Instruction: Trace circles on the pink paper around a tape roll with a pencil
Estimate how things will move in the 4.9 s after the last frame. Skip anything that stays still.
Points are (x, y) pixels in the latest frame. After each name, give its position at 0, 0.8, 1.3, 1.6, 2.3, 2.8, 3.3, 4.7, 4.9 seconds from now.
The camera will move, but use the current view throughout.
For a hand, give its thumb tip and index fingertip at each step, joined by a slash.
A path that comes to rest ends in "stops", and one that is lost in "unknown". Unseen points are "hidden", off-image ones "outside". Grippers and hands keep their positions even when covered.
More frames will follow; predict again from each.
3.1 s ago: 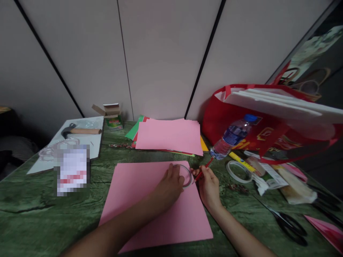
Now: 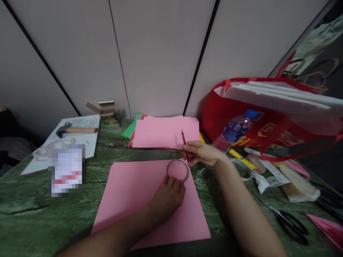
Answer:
red pencil: (185, 147) (180, 142) (169, 149) (164, 154) (166, 154) (175, 144) (179, 142) (203, 156) (209, 167)
left hand: (177, 193)/(182, 183) (179, 192)/(182, 182) (179, 192)/(181, 183) (179, 192)/(182, 185) (180, 193)/(181, 187) (180, 194)/(181, 186) (177, 191)/(180, 185) (172, 186)/(178, 185) (171, 187)/(179, 186)
right hand: (181, 148)/(184, 152) (172, 148)/(177, 144) (166, 155)/(166, 152) (164, 161)/(163, 157) (165, 159)/(164, 155) (172, 152)/(171, 147) (177, 150)/(177, 146) (193, 161)/(197, 161) (198, 169)/(202, 169)

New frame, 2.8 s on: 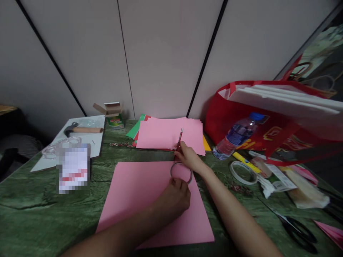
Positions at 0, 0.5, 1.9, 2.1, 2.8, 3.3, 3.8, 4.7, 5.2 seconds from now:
red pencil: (178, 145) (183, 143) (207, 158) (213, 169) (216, 186) (213, 194) (195, 205) (207, 203) (214, 194)
left hand: (183, 196)/(185, 187) (181, 192)/(183, 186) (176, 187)/(181, 186) (175, 187)/(182, 187) (174, 185)/(187, 182) (164, 180)/(175, 177) (164, 179)/(174, 176) (176, 183)/(187, 184) (175, 184)/(187, 185)
right hand: (176, 153)/(175, 148) (180, 151)/(180, 147) (197, 162)/(201, 163) (202, 171)/(206, 171) (204, 176)/(198, 174) (197, 186)/(190, 190) (184, 198)/(177, 194) (190, 194)/(188, 197) (200, 190)/(196, 192)

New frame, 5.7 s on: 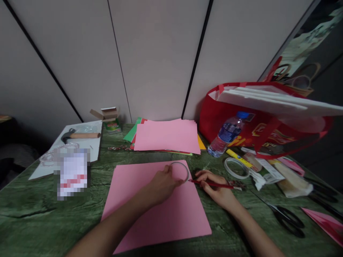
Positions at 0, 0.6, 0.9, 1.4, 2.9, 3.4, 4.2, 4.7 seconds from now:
red pencil: (214, 185) (212, 182) (207, 186) (202, 186) (165, 160) (165, 162) (206, 181) (208, 220)
left hand: (171, 184)/(184, 183) (171, 183)/(183, 183) (170, 182)/(184, 183) (171, 181)/(178, 179) (185, 190)/(191, 182) unknown
right hand: (201, 182)/(198, 184) (201, 177)/(198, 177) (196, 177)/(192, 173) (193, 179)/(187, 172) (160, 168)/(164, 173) (161, 168)/(164, 172) (199, 179)/(197, 178) (196, 235)/(202, 223)

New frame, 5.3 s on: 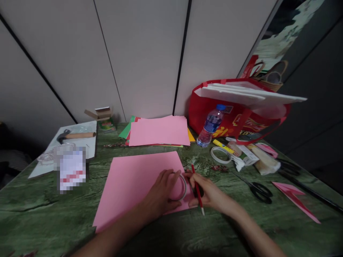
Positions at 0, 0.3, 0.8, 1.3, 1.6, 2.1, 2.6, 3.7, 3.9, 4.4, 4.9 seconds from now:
red pencil: (198, 190) (198, 170) (205, 170) (203, 170) (205, 163) (203, 164) (196, 163) (173, 156) (172, 157) (177, 154) (181, 154)
left hand: (178, 206)/(181, 171) (180, 214)/(177, 169) (173, 203)/(175, 189) (175, 202)/(174, 189) (174, 201)/(175, 183) (173, 199)/(174, 184) (174, 200)/(173, 187) (172, 199)/(171, 194) stops
right hand: (188, 202)/(194, 191) (191, 169)/(195, 172) (194, 161)/(188, 163) (192, 161)/(187, 162) (195, 161)/(188, 160) (192, 163)/(188, 162) (189, 165)/(186, 165) (168, 163)/(169, 163) (168, 164)/(168, 164) (173, 161)/(174, 161) (178, 161)/(179, 161)

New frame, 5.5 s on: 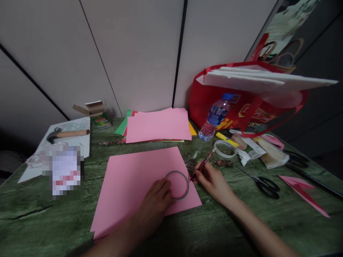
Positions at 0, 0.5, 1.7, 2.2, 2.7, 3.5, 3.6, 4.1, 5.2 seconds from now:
red pencil: (203, 165) (214, 183) (212, 206) (220, 204) (193, 224) (198, 165) (193, 154) (152, 164) (180, 147)
left hand: (174, 200)/(173, 197) (176, 203)/(173, 198) (177, 220)/(173, 195) (176, 225)/(174, 197) (172, 234)/(175, 201) (172, 230)/(173, 196) (174, 231)/(172, 195) (181, 248)/(172, 194) (170, 205)/(173, 196)
right hand: (195, 171)/(196, 171) (201, 189)/(200, 188) (200, 207)/(197, 204) (205, 204)/(202, 202) (185, 219)/(176, 217) (191, 173)/(189, 173) (184, 162)/(182, 162) (153, 173)/(149, 171) (177, 152)/(178, 153)

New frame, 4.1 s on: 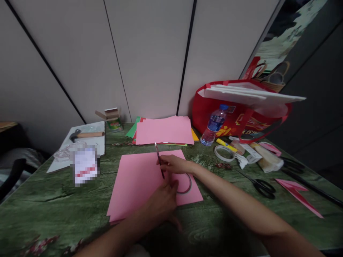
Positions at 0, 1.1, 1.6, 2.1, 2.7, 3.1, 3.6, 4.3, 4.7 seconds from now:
thin white tape roll: (181, 182) (181, 182) (166, 159) (128, 157) (139, 150) (166, 173) stops
red pencil: (160, 161) (184, 147) (203, 181) (199, 187) (205, 178) (202, 169) (178, 140) (174, 145) (170, 148)
pink paper sheets: (153, 181) (153, 181) (155, 180) (154, 181) (165, 170) stops
left hand: (185, 235)/(176, 189) (175, 198)/(177, 191) (156, 168)/(161, 167) (126, 165)/(125, 163) (138, 155)/(137, 156) (157, 182)/(163, 182) (161, 182)/(162, 183) (161, 180)/(171, 171) (163, 182)/(174, 173)
right hand: (161, 168)/(157, 167) (182, 151)/(183, 153) (191, 189)/(192, 176) (188, 203)/(188, 179) (194, 192)/(195, 173) (191, 169)/(191, 167) (175, 139)/(168, 143) (170, 145)/(169, 149) (168, 147)/(167, 148)

